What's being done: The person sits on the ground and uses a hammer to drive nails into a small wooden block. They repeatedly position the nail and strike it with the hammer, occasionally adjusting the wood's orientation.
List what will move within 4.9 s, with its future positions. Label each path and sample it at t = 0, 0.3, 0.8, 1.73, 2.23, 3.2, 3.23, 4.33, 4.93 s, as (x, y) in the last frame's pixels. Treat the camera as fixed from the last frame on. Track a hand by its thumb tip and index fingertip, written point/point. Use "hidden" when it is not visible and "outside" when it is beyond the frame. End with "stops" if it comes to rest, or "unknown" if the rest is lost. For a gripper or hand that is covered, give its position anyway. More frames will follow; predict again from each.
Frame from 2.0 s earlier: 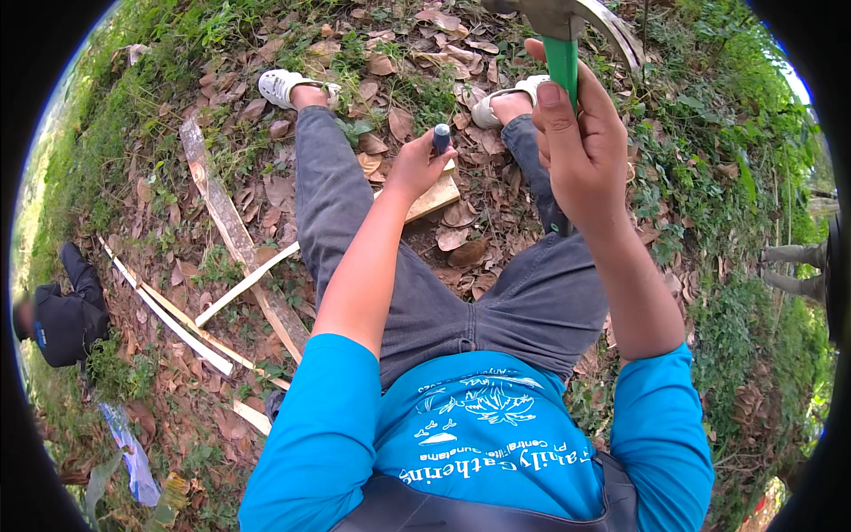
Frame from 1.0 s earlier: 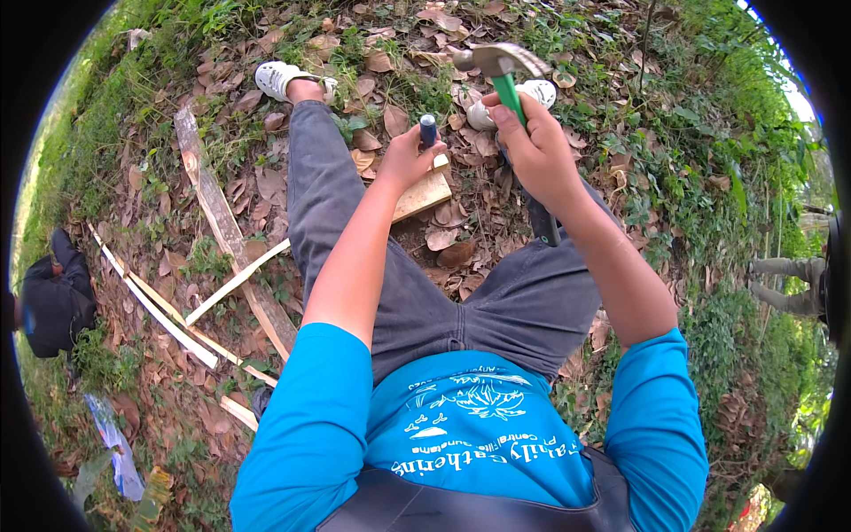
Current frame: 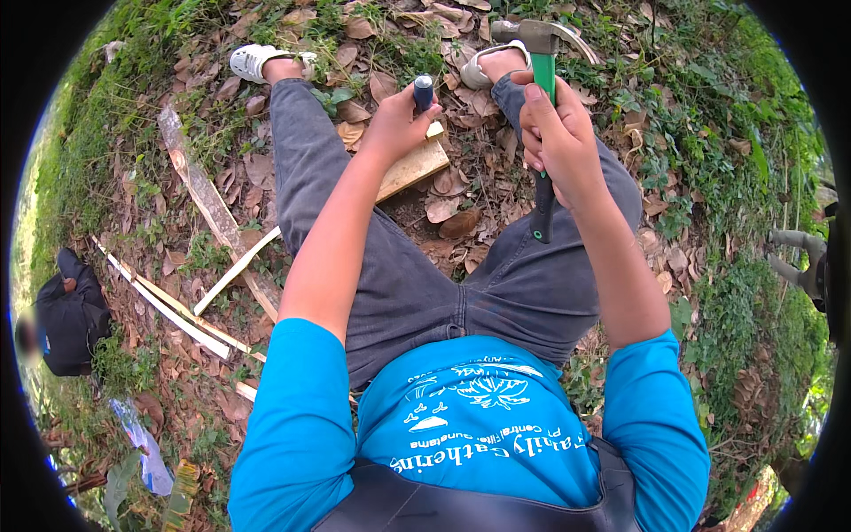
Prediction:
claw hammer with green and black handle: (544, 85) (523, 31) (502, 85) (503, 90) (492, 99) (506, 101) (505, 100) (473, 104) (474, 112)
chisel with blue handle: (423, 97) (431, 98) (422, 95) (392, 82) (447, 110) (486, 100) (486, 99) (479, 164) (477, 170)
small pale wood piece: hidden hidden hidden (449, 124) (429, 115) (404, 104) (400, 100) (405, 136) (443, 107)
left hand: (439, 108)/(431, 100) (445, 111)/(437, 104) (435, 108)/(428, 102) (414, 91)/(405, 86) (453, 123)/(460, 87) (400, 103)/(401, 107) (397, 101)/(400, 105) (407, 145)/(392, 131) (265, 208)/(258, 199)
right hand: (531, 86)/(511, 79) (510, 50)/(493, 44) (493, 88)/(489, 84) (485, 82)/(475, 86) (445, 117)/(469, 92) (472, 101)/(485, 96) (472, 101)/(485, 96) (446, 114)/(455, 124) (442, 112)/(449, 132)

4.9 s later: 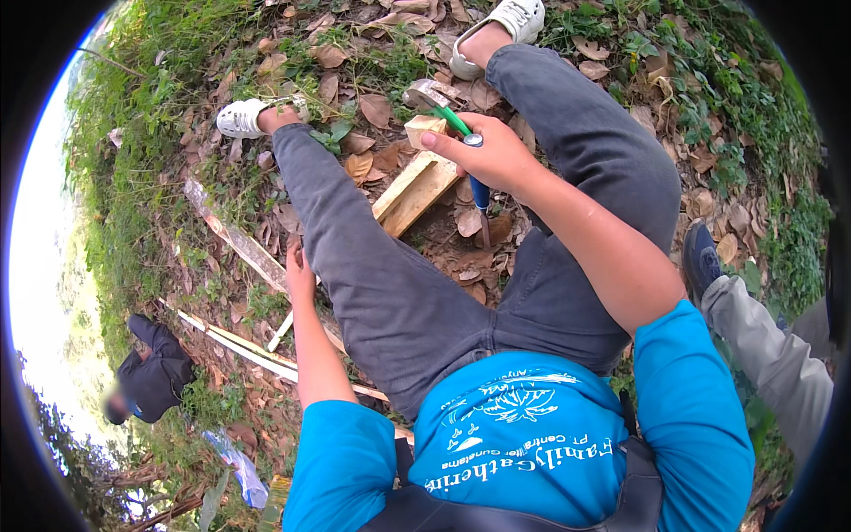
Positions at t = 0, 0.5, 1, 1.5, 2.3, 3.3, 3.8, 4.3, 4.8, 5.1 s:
claw hammer with green and black handle: (459, 125) (492, 107) (491, 101) (448, 149) (486, 96) (453, 112) (455, 110) (454, 108) (478, 112) (489, 124)
chisel with blue handle: (480, 190) (498, 180) (508, 183) (483, 207) (458, 155) (384, 173) (383, 173) (384, 176) (385, 168) (391, 179)
small pale wood piece: (424, 130) (460, 110) (464, 119) (423, 162) (413, 197) stops
left hand: (307, 250)/(299, 242) (319, 293)/(309, 280) (291, 335)/(280, 325) (330, 248)/(295, 212) (417, 202)/(404, 182) (399, 176)/(389, 161) (398, 177)/(390, 163) (400, 180)/(392, 165) (401, 175)/(393, 163) (406, 183)/(399, 170)
right hand: (419, 142)/(443, 152) (456, 112)/(466, 120) (471, 114)/(475, 122) (428, 165)/(445, 170) (445, 108)/(455, 100) (408, 116)/(428, 119) (409, 124)/(432, 125) (411, 121)/(427, 121) (441, 116)/(449, 124) (463, 133)/(458, 132)

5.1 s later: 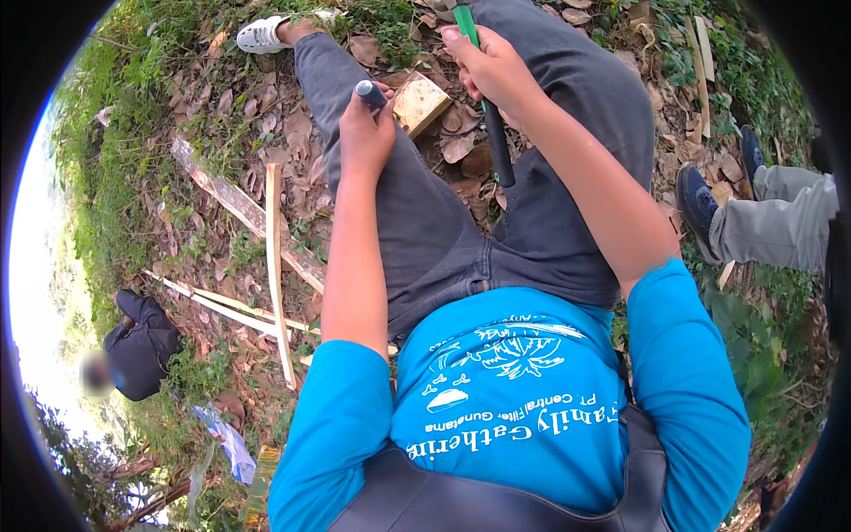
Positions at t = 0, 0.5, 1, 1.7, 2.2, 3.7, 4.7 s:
claw hammer with green and black handle: (469, 35) (418, 66) (405, 24) (343, 46) (399, 105) (365, 67) (384, 88)
chisel with blue handle: (375, 98) (387, 86) (373, 94) (363, 105) (350, 117) (368, 98) (350, 105)
right hand: (444, 38)/(440, 46) (421, 68)/(409, 38) (396, 56)/(384, 25) (353, 84)/(341, 63) (400, 104)/(393, 92) (360, 99)/(368, 89) (379, 107)/(391, 97)

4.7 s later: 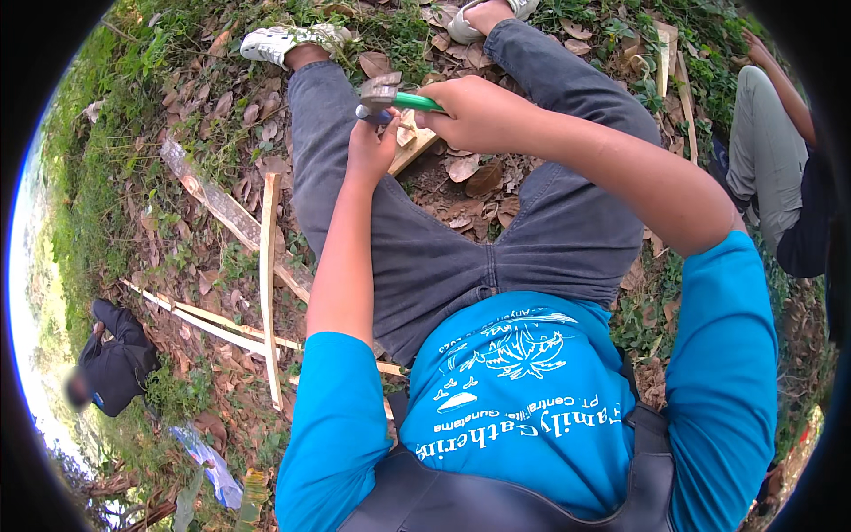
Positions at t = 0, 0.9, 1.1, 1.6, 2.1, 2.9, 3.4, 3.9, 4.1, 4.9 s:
claw hammer with green and black handle: (420, 102) (499, 127) (485, 129) (472, 128) (461, 147) (470, 143) (492, 117) (465, 125) (447, 127) (502, 97)
chisel with blue handle: (375, 116) (494, 198) (494, 198) (461, 148) (443, 156) (460, 158) (479, 118) (467, 165) (439, 150) (423, 89)
small pale wood piece: (404, 128) hidden hidden (408, 129) (379, 115) (354, 121) (416, 130) (420, 129) (421, 128) (431, 123)
left hand: (400, 121)/(395, 109) (455, 171)/(452, 143) (463, 155)/(457, 143) (420, 131)/(412, 108) (393, 120)/(368, 109) (348, 114)/(356, 116) (416, 124)/(406, 123) (454, 165)/(458, 122) (446, 153)/(443, 118) (434, 95)/(426, 88)
right hand: (415, 120)/(424, 112) (483, 133)/(493, 135) (474, 137)/(480, 140) (451, 135)/(463, 138) (451, 174)/(458, 155) (451, 167)/(456, 153) (472, 129)/(476, 120) (456, 136)/(459, 122) (447, 135)/(445, 128) (497, 105)/(492, 105)

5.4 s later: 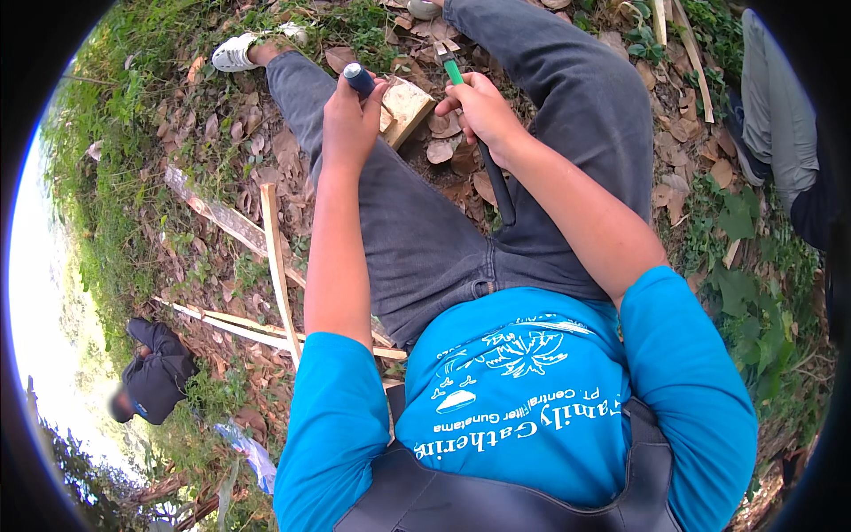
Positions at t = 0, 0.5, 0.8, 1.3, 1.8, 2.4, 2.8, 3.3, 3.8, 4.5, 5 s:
claw hammer with green and black handle: (457, 78) (456, 81) (433, 54) (388, 39) (392, 106) (383, 124) (420, 113) (438, 111) (477, 94) (475, 92) (450, 93)
chisel with blue handle: (362, 82) (366, 84) (367, 94) (362, 94) (353, 97) (350, 114) (333, 116) (395, 108) (461, 80) (458, 77) (424, 83)
left hand: (383, 85)/(372, 78) (388, 87)/(373, 81) (388, 96)/(375, 90) (384, 97)/(368, 92) (381, 103)/(365, 96) (372, 117)/(363, 106) (345, 108)/(336, 103) (388, 104)/(384, 86) (393, 136)/(385, 114) (390, 130)/(379, 104) (400, 106)/(380, 75)
right hand: (451, 89)/(449, 89) (449, 91)/(448, 92) (437, 71)/(422, 58) (393, 71)/(372, 33) (391, 115)/(382, 85) (376, 131)/(356, 103) (392, 129)/(394, 107) (415, 134)/(425, 110) (450, 103)/(455, 86) (451, 103)/(456, 87) (418, 108)/(430, 89)

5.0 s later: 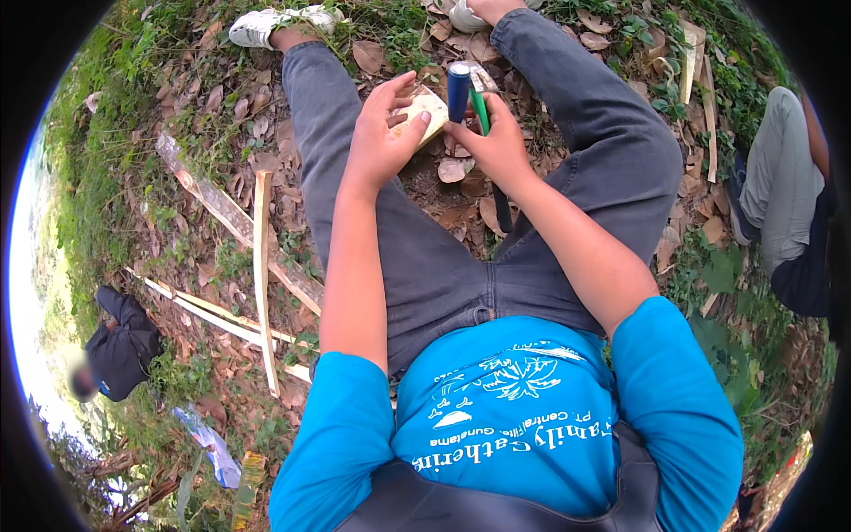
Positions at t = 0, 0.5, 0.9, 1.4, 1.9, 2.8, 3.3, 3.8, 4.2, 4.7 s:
claw hammer with green and black handle: (481, 116) (512, 110) (513, 116) (501, 122) (498, 103) (431, 95) (421, 101) (424, 70) (426, 157) (449, 149)
chisel with blue handle: (457, 100) (360, 94) (379, 102) (384, 101) (391, 98) (386, 101) (383, 103) (384, 110) (341, 122) (404, 169)
left hand: (430, 119)/(415, 81) (384, 95)/(370, 83) (400, 107)/(389, 97) (405, 105)/(395, 95) (410, 107)/(403, 94) (403, 113)/(399, 88) (403, 114)/(393, 97) (392, 118)/(385, 106) (371, 122)/(354, 112) (407, 148)/(401, 140)
right hand: (446, 125)/(461, 107) (470, 109)/(485, 102) (478, 115)/(490, 112) (467, 126)/(481, 121) (488, 108)/(479, 111) (428, 125)/(410, 79) (415, 119)/(401, 91) (410, 109)/(399, 81) (417, 167)/(402, 146) (414, 166)/(429, 164)

